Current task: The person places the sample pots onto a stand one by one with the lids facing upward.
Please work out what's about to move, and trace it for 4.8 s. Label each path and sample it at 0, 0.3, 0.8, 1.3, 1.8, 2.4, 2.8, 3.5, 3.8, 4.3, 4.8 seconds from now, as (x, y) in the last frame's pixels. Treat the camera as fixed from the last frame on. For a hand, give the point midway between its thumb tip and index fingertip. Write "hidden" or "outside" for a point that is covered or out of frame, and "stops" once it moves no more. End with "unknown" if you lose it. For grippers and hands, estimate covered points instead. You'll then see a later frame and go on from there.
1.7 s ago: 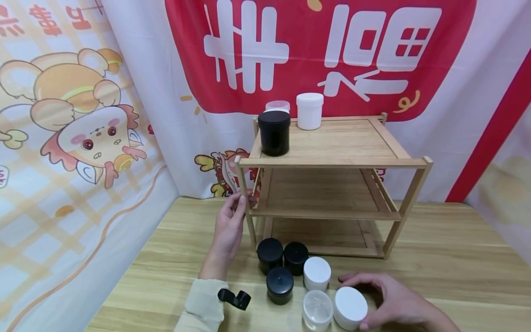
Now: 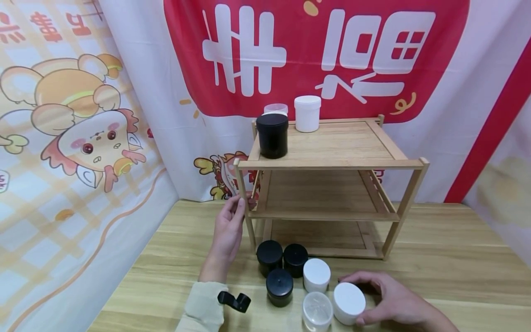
white plastic pot: (348, 302) (348, 302) (348, 300) (352, 285) (356, 260) (360, 253) (359, 244) (344, 164) (335, 144) (318, 136) (309, 130)

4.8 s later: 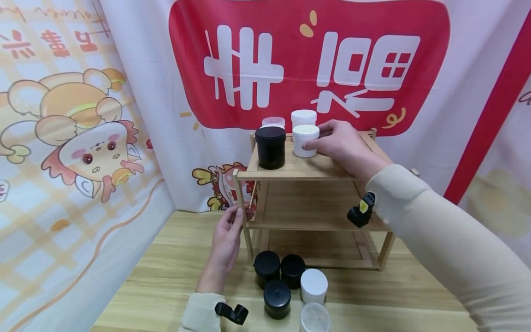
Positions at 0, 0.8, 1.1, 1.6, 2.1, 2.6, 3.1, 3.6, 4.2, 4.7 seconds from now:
right hand: (305, 138) (302, 138) (301, 139) (302, 137) (301, 138) (298, 139) (301, 139) (311, 140) (325, 148) (335, 158)

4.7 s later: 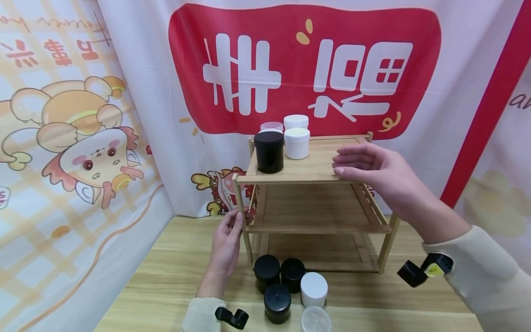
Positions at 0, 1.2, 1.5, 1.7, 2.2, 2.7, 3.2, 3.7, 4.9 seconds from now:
white plastic pot: (314, 290) (314, 290) (314, 290) (314, 290) (314, 290) (314, 290) (314, 289) (314, 290) (327, 269)
right hand: (332, 161) (329, 240) (324, 256) (321, 262) (315, 281) (314, 281) (311, 285) (310, 287) (324, 263)

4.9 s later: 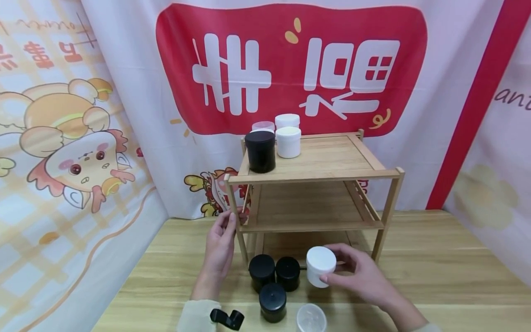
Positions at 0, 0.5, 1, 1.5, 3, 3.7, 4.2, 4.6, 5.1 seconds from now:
white plastic pot: (320, 267) (322, 253) (319, 242) (316, 244) (305, 193) (296, 161) (292, 157) (290, 154) (289, 153)
right hand: (317, 261) (320, 248) (317, 236) (314, 237) (303, 187) (294, 155) (291, 149) stops

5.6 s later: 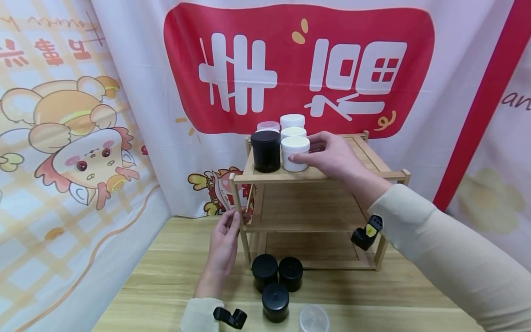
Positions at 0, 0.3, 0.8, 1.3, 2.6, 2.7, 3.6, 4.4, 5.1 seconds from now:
right hand: (296, 149) (304, 146) (330, 159) (336, 197) (320, 270) (319, 272) (307, 301) (309, 311) (310, 310)

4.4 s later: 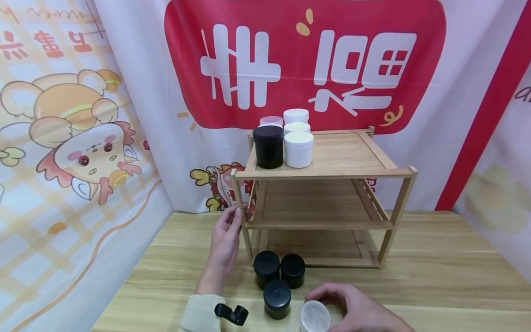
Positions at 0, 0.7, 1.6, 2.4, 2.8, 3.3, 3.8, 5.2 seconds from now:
clear plastic pot: (314, 318) (313, 313) (314, 309) (315, 308) (318, 298) (334, 264) (354, 243) (352, 151)
right hand: (310, 309) (311, 308) (312, 305) (312, 304) (315, 294) (331, 259) (350, 237) (350, 142)

